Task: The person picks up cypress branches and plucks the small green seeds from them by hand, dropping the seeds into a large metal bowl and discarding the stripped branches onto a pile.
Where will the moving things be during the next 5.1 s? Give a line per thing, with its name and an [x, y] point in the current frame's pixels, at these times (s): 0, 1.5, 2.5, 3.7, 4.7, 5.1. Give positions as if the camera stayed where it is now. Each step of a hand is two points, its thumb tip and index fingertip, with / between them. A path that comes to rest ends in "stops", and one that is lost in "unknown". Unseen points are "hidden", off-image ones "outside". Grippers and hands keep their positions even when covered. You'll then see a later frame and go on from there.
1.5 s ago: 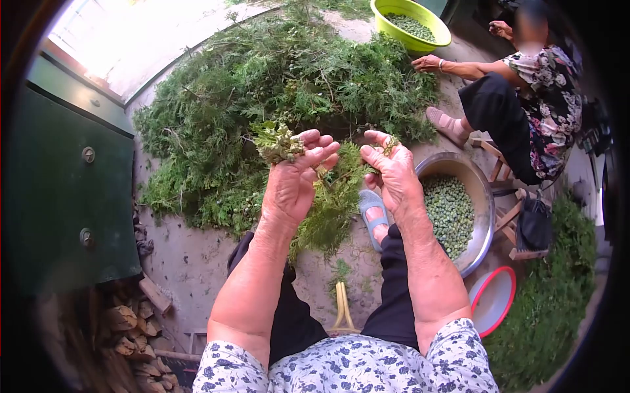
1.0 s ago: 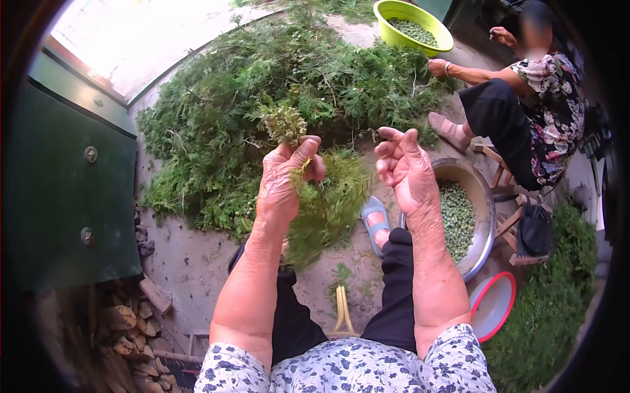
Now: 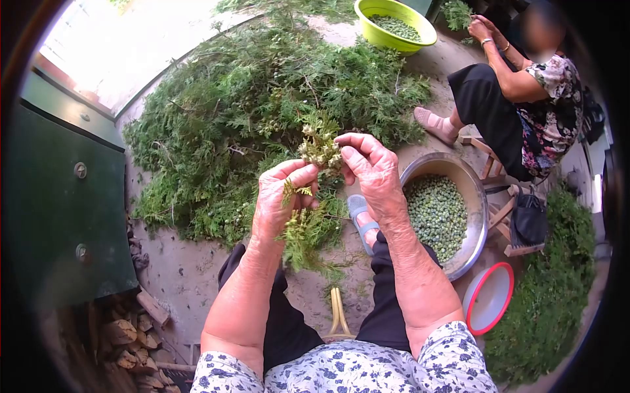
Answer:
green cypress branch: [311, 195] [311, 188] [318, 186] [315, 189] [318, 184] [319, 184]
left hand: [313, 167]/[316, 167] [312, 158]/[300, 170] [324, 157]/[327, 162] [318, 155]/[321, 158] [315, 154]/[322, 174] [320, 157]/[321, 171]
right hand: [343, 151]/[338, 142] [364, 137]/[354, 138] [344, 144]/[337, 148] [337, 148]/[331, 142] [353, 144]/[340, 144] [342, 150]/[335, 143]

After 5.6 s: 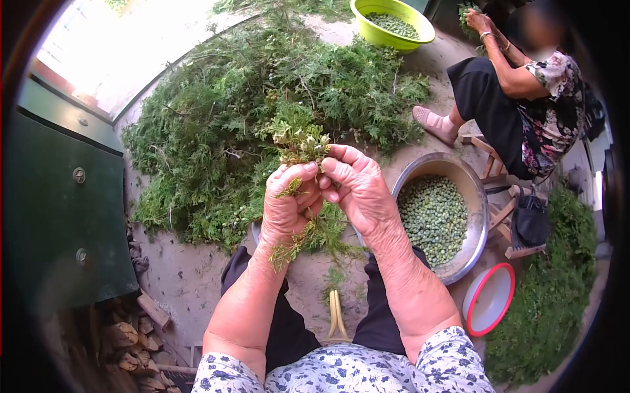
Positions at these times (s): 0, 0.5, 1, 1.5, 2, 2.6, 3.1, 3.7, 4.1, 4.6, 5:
green cypress branch: [308, 192] [298, 191] [309, 202] [330, 206] [325, 206] [330, 206] [324, 207] [327, 206] [323, 206] stops
left hand: [306, 163]/[308, 184] [297, 164]/[297, 174] [311, 172]/[312, 184] [337, 182]/[321, 208] [332, 187]/[317, 208] [341, 190]/[330, 197] [333, 187]/[324, 197] [337, 190]/[335, 192] unknown
right hand: [330, 159]/[325, 151] [416, 151]/[417, 143] [480, 186]/[491, 185] [368, 170]/[361, 172] [409, 149]/[403, 148] [359, 177]/[362, 170] [363, 166]/[357, 164] [346, 176]/[346, 163] [346, 179]/[343, 161] [372, 156]/[365, 155] [352, 172]/[342, 171]

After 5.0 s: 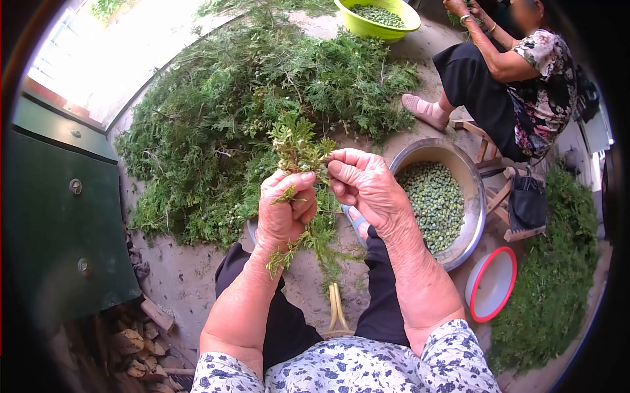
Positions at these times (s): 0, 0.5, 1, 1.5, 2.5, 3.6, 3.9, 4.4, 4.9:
green cypress branch: [306, 195] [309, 197] [313, 201] [295, 276] [317, 347] [327, 332] [327, 317] [327, 327] [326, 329]
left hand: [308, 174]/[296, 190] [307, 176]/[296, 196] [316, 185]/[305, 199] [298, 257]/[301, 259] [312, 334]/[315, 334] [344, 322]/[343, 318] [343, 307]/[343, 304] [354, 310]/[351, 306] [346, 317]/[344, 312]
right hand: [334, 159]/[325, 159] [329, 170]/[320, 157] [331, 171]/[327, 166] [468, 195]/[467, 179] [344, 343]/[345, 342] [352, 319]/[354, 315] [375, 306]/[375, 301] [352, 309]/[355, 304] [390, 294]/[390, 291]

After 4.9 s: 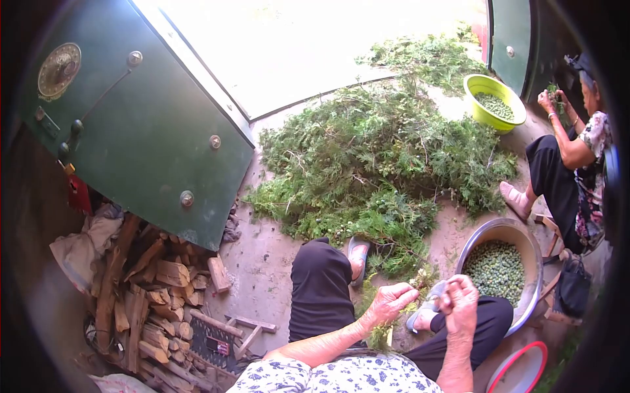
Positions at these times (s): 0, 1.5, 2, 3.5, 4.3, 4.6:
green cypress branch: [396, 303] [411, 283] [409, 288] [406, 298] stops
left hand: [415, 294]/[414, 294] [424, 286]/[429, 282] [420, 282]/[417, 286] [409, 285]/[404, 291] [408, 285]/[403, 293] [413, 293]/[409, 297]
right hand: [452, 282]/[452, 282] [448, 287]/[451, 279] [434, 289]/[437, 280] [446, 285]/[441, 287] [425, 291]/[420, 289] [431, 287]/[427, 285]

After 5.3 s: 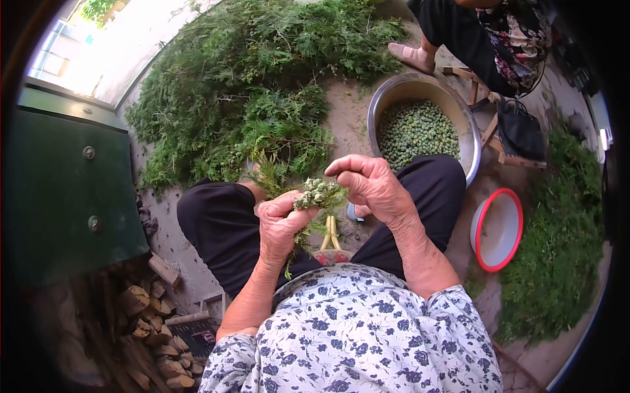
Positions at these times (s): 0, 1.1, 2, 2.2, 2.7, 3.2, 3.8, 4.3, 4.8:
green cypress branch: [293, 198] [300, 194] [282, 194] [282, 199] [278, 200] [282, 201] [287, 204] [297, 204] [284, 205]
left hand: [312, 210]/[313, 203] [328, 203]/[327, 198] [325, 211]/[326, 201] [326, 211]/[328, 201] [329, 214]/[327, 205] [337, 217]/[327, 210] [345, 215]/[341, 210] [339, 214]/[331, 210] [335, 214]/[334, 205]
right hand: [344, 173]/[333, 172] [429, 122]/[430, 112] [384, 150]/[379, 147] [364, 173]/[353, 174] [333, 223]/[342, 187] [324, 220]/[337, 189] [337, 178]/[340, 192] [347, 165]/[344, 177] [334, 209]/[329, 192]

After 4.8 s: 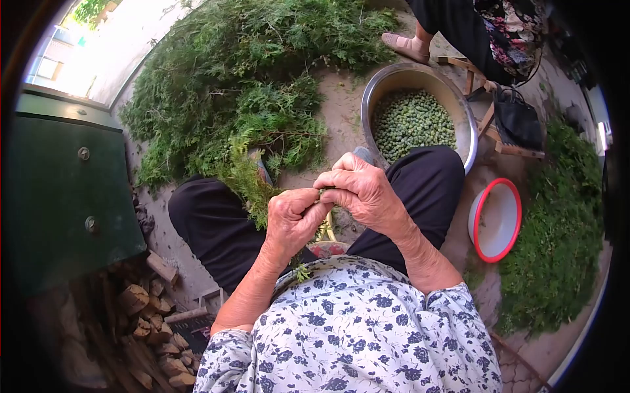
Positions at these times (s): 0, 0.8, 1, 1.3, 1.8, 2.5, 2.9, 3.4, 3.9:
green cypress branch: [274, 196] [296, 192] [302, 192] [305, 189] [315, 186] [303, 186] [308, 191] [300, 185] [281, 159]
left hand: [327, 204]/[325, 195] [322, 194]/[322, 192] [324, 191]/[323, 192] [323, 190]/[321, 188] [325, 194]/[327, 189] [314, 195]/[318, 188] [254, 181]/[263, 188] [199, 188]/[216, 206] [184, 177]/[185, 163]
right hand: [324, 199]/[318, 181] [467, 106]/[467, 102] [475, 113]/[471, 105] [473, 115]/[469, 107] [394, 132]/[384, 124] [327, 192]/[323, 181] [463, 118]/[463, 102] [353, 171]/[352, 171] [350, 160]/[347, 160]

